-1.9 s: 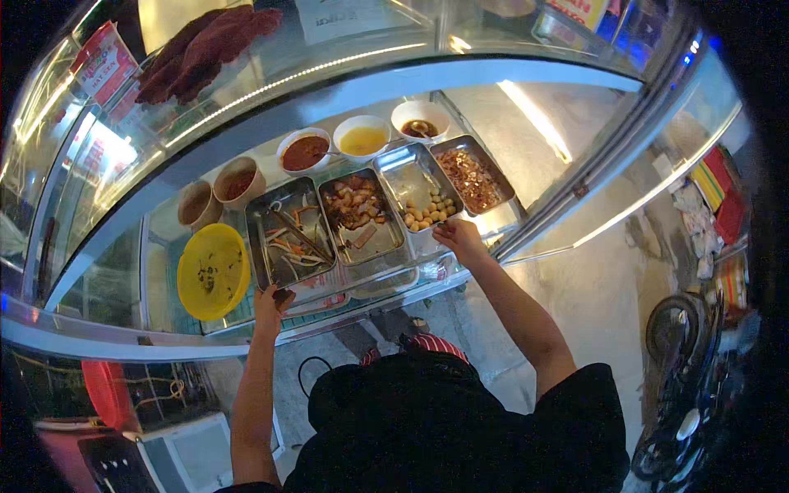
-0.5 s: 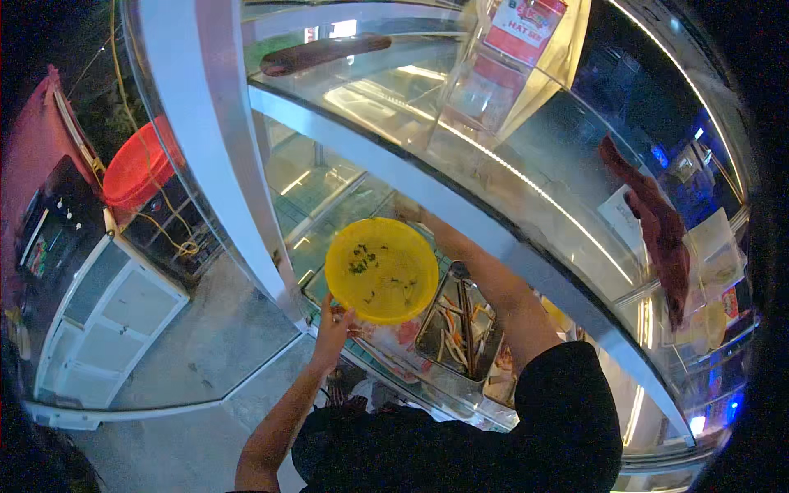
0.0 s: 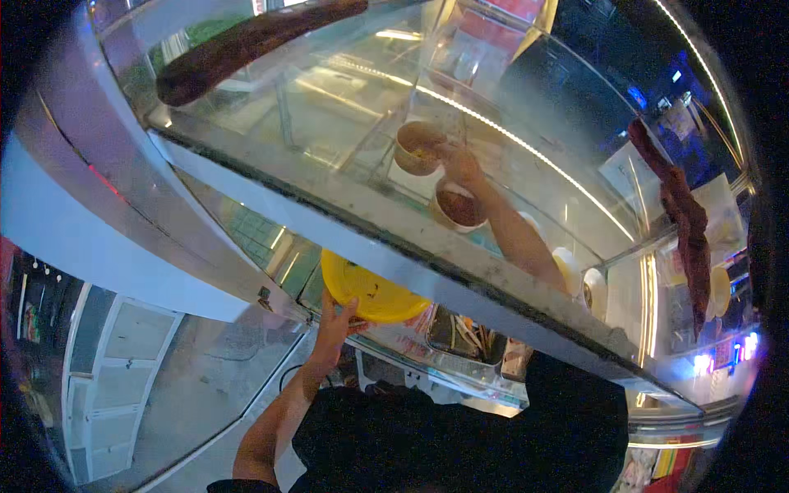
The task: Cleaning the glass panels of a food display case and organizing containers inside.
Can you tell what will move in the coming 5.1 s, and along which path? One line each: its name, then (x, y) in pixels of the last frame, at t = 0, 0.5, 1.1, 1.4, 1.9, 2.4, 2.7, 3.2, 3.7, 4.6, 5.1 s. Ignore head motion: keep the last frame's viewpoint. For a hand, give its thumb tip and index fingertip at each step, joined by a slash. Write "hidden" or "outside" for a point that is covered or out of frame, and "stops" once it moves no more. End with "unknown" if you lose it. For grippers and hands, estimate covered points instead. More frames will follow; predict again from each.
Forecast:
yellow plastic colander: (374, 291) (389, 270) (392, 267) (391, 272) (377, 278) (406, 239) (400, 251) (392, 269) stops
brown paper cup of tan topping: (419, 148) (438, 144) stops
brown paper cup of reddish topping: (460, 202) (479, 169) stops
white bowl of red chili sauce: (528, 227) (530, 227) (532, 227) (533, 227) (511, 206) (530, 203) stops
white bowl of yellow sauce: (565, 269) (565, 269) (565, 269) (565, 269) (565, 269) (565, 269) (565, 269) (568, 269) (566, 240) (569, 231) (569, 231)
white bowl of dark sauce: (594, 291) (594, 291) (594, 291) (594, 291) (594, 291) (594, 291) (594, 291) (594, 291) (594, 291) (594, 288) (563, 241)
left hand: (361, 302)/(348, 283) (366, 296)/(350, 280) (362, 292)/(352, 274) (364, 290)/(352, 272) (351, 294)/(336, 276) (354, 291)/(344, 275) (343, 279)/(334, 267) (334, 296)/(319, 281) (332, 317)/(316, 298) (327, 340)/(312, 322) (332, 371)/(308, 351)
right hand: (455, 161)/(454, 154) (483, 200)/(485, 203) (568, 282)/(567, 280) (529, 263)/(529, 259) (500, 233)/(500, 225) (508, 240)/(508, 238) (530, 295)/(529, 291) (557, 310)/(557, 304) (554, 257)/(554, 256) (589, 308)/(581, 306) (558, 260)/(565, 257)

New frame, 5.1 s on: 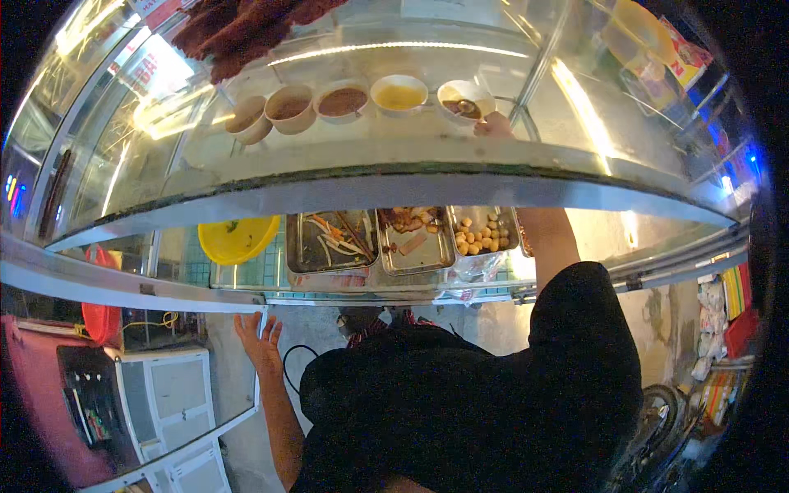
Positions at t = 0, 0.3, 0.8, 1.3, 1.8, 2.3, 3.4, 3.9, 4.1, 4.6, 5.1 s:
white bowl of dark sauce: (465, 102) (480, 94) stops
steel tray of fried shreds: (492, 213) (517, 223) (554, 239) (562, 222) (557, 231) (562, 247) (261, 196) (254, 195) stops
steel tray of vegetable strips with tongs: (332, 239) (332, 239) (332, 239) (341, 207) (335, 206) (334, 213) stops
dark red cloth: (247, 27) (247, 27) (247, 27) (247, 27) (247, 27) (247, 27) (247, 27) (247, 27) outside hidden (533, 195)
left hand: (245, 320)/(237, 314) (263, 325)/(253, 319) (344, 287)/(354, 281) (352, 249)/(366, 253) (342, 249)/(348, 255) (344, 259)/(357, 262) (249, 266)/(250, 253) (235, 245)/(234, 229) (242, 236)/(241, 216) (313, 257)/(312, 235) (380, 287)/(383, 274)
right hand: (480, 123)/(487, 117) (492, 108)/(490, 104) (575, 221)/(583, 211) (559, 250)/(568, 245) (548, 265)/(560, 259) (567, 280)/(576, 275) (290, 181)/(298, 173) (375, 246)/(380, 166) outside unknown

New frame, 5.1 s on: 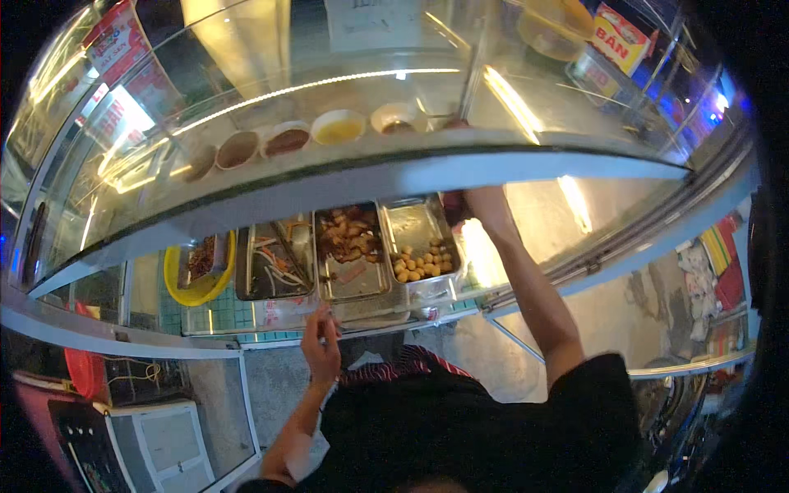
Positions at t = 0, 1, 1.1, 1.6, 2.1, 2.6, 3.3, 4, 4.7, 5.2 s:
dark red cloth: (456, 203) (415, 173) (444, 174) (447, 135) (477, 242) (513, 282) (485, 262) (462, 247) (451, 191) (477, 238)
left hand: (329, 321)/(329, 309) (353, 332)/(355, 322) (347, 331)/(348, 323) (334, 323)/(330, 320) (331, 311)/(327, 306) (327, 314)/(325, 309) (388, 319)/(392, 305) (387, 316)/(388, 302) (386, 315)/(386, 300) (397, 313)/(392, 300)
right hand: (459, 168)/(461, 161) (426, 170)/(418, 168) (438, 160)/(435, 158) (433, 147)/(431, 137) (476, 274)/(480, 259) (530, 273)/(535, 267) (448, 171)/(454, 155) (457, 248)/(457, 224) (462, 186)/(471, 173) (482, 233)/(490, 215)

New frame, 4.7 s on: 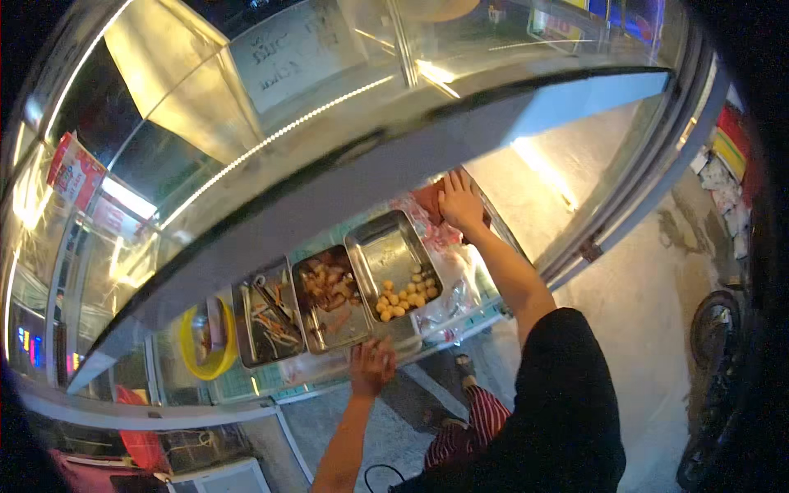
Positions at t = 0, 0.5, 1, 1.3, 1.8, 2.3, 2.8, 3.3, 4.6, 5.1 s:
dark red cloth: (438, 201) (472, 246) (390, 180) (335, 226) (433, 143) (457, 182) (478, 272) (504, 320) (448, 197) (464, 270)
left hand: (392, 351)/(388, 337) (401, 348)/(393, 336) (411, 342)/(401, 335) (404, 347)/(397, 342) (404, 350)/(398, 345) (401, 346)/(396, 340) (418, 346)/(414, 337) (403, 305)/(400, 309) (222, 373)/(219, 364) (230, 338)/(220, 335)
right hand: (443, 194)/(450, 176) (475, 238)/(480, 216) (381, 170)/(383, 165) (350, 221)/(337, 217) (435, 142)/(423, 129) (463, 189)/(455, 171) (491, 277)/(488, 261) (517, 294)/(513, 290) (451, 214)/(448, 194) (466, 290)/(466, 267)

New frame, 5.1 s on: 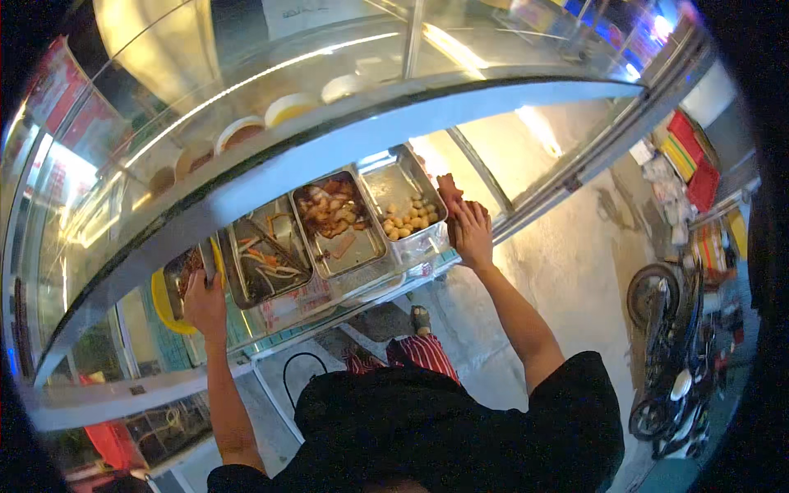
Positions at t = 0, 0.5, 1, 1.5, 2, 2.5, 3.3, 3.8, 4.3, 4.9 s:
steel tray of fried shreds: (189, 272) (200, 226) (475, 154) (480, 169) (450, 134) stops
steel tray of quail eggs: (401, 194) (401, 194) (401, 194) (401, 194) (401, 194) (407, 161) (399, 156) stops
steel tray of pork slices: (338, 223) (338, 223) (338, 223) (338, 223) (338, 223) (338, 223) (338, 223) (345, 209) (345, 181) (331, 177)
dark red cloth: (455, 205) (439, 164) (467, 239) (501, 274) (469, 275) (474, 272) (474, 201) (425, 198) (461, 184) (400, 208)
left hand: (219, 277)/(206, 275) (222, 271)/(214, 271) (454, 206)/(452, 199) (466, 217)/(464, 212) (432, 239)/(433, 243) (397, 192)/(399, 191) (393, 195)/(404, 201) (347, 242)/(358, 240) (339, 193)/(348, 195) (284, 292)/(295, 291)
right hand: (457, 221)/(456, 201) (436, 179)/(441, 163) (483, 257)/(484, 249) (514, 268)/(511, 271) (482, 258)/(480, 264) (485, 253)/(481, 255) (482, 168)/(478, 164) (427, 211)/(435, 185) (461, 199)/(468, 177) (399, 213)/(398, 192)

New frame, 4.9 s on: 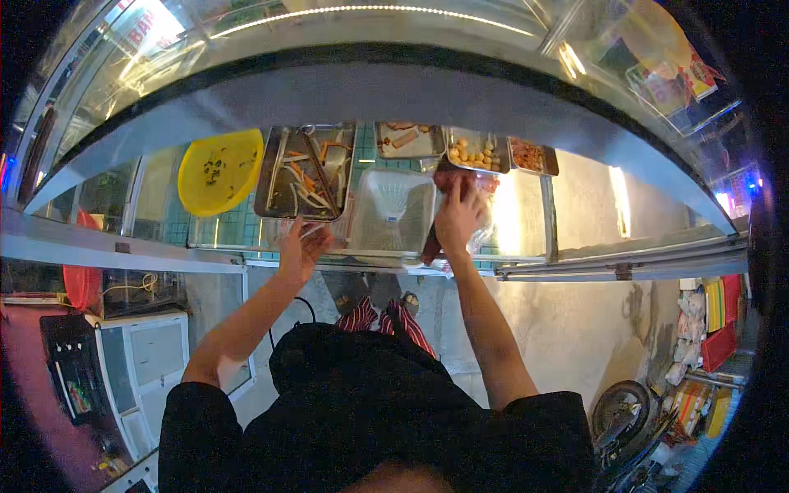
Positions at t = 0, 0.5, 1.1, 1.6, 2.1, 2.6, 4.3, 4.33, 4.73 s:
steel tray of pork slices: (408, 139) (408, 139) (408, 139) (408, 139) (408, 139) hidden (396, 120) (401, 117) (414, 117)
steel tray of vegetable strips with tongs: (306, 171) (303, 163) (305, 158) (313, 130) (303, 138) (295, 186) (304, 130) stops
dark red cloth: (451, 195) (404, 186) (489, 206) (297, 253) (381, 195) hidden (491, 206) (513, 203) (400, 177)
left hand: (302, 219)/(313, 223) (303, 206)/(312, 208) (293, 202)/(300, 202) (298, 166)/(305, 164) (292, 163)/(302, 165) (295, 179)/(304, 179) (375, 140)/(377, 145) (374, 138)/(375, 141) (367, 124)/(365, 129)
right hand: (447, 198)/(456, 179) (404, 204)/(405, 184) (480, 223)/(490, 200) (321, 260)/(309, 238) (384, 224)/(394, 199) (324, 145)/(349, 128) (483, 231)/(492, 212) (504, 224)/(518, 206) (408, 211)/(408, 186)

